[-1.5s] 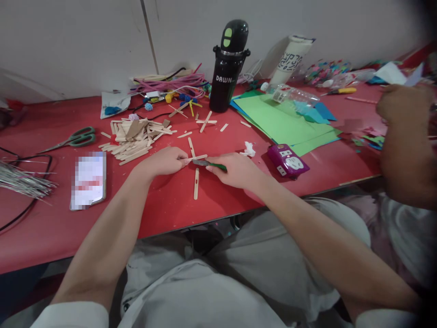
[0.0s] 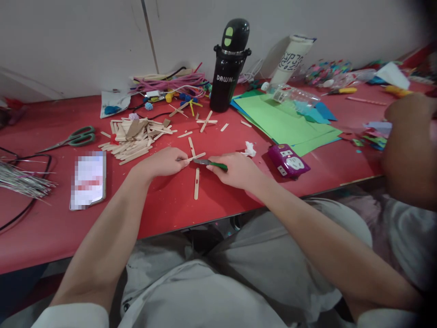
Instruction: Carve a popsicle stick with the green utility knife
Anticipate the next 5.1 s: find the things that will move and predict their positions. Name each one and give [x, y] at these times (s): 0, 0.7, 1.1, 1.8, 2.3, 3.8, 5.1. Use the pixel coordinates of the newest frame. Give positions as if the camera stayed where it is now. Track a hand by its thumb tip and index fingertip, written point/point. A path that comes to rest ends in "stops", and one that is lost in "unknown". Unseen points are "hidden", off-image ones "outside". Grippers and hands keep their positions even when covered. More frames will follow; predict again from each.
right hand: [210, 166]/[205, 161] [211, 167]/[205, 160] [211, 169]/[205, 165] [213, 167]/[209, 169] [214, 168]/[210, 168] [213, 167]/[207, 165] [215, 167]/[207, 165]

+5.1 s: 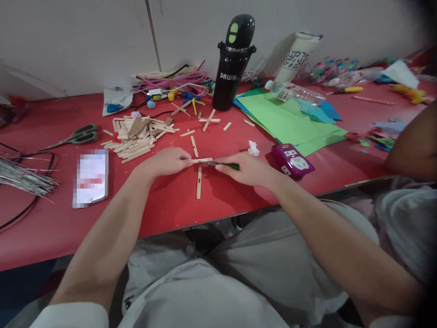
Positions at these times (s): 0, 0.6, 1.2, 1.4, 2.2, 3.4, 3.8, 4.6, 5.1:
green utility knife: [225, 165] [234, 154] [225, 152] [223, 152] [221, 152] [225, 155] [225, 154] [218, 155] [224, 152]
wooden popsicle stick: [201, 160] [203, 147] [205, 135] [207, 137] [205, 139] [207, 141] [207, 141] [203, 129] [205, 140]
left hand: [193, 163]/[184, 171] [195, 153]/[190, 163] [199, 145]/[200, 154] [199, 146]/[199, 156] [198, 144]/[196, 156] [198, 147]/[198, 158] [199, 147]/[197, 158] [192, 136]/[193, 148] [196, 145]/[196, 156]
right hand: [218, 166]/[210, 164] [222, 153]/[224, 164] [224, 148]/[221, 161] [222, 148]/[220, 162] [220, 148]/[222, 164] [219, 151]/[228, 166] [219, 151]/[228, 166] [215, 153]/[224, 165] [217, 153]/[232, 164]

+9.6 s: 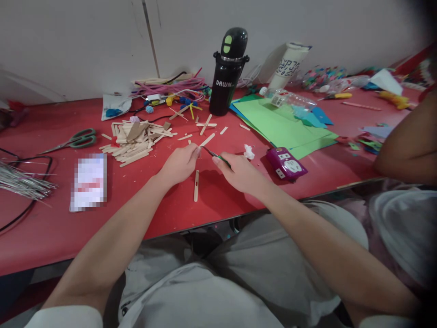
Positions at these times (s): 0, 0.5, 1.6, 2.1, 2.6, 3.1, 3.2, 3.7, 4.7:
wooden popsicle stick: [206, 140] [206, 141] [200, 133] [203, 143] [197, 145] [198, 150] stops
left hand: [200, 149]/[197, 160] [199, 149]/[197, 160] [193, 143]/[193, 152] [195, 148]/[192, 159] [191, 150]/[189, 160] [191, 154]/[191, 161] stops
right hand: [214, 159]/[226, 169] [214, 159]/[227, 169] [211, 163]/[219, 172] [213, 160]/[225, 168] [222, 163]/[220, 162] [216, 163]/[213, 162] [215, 162]/[212, 160] [215, 162]/[203, 159] [215, 163]/[201, 153]

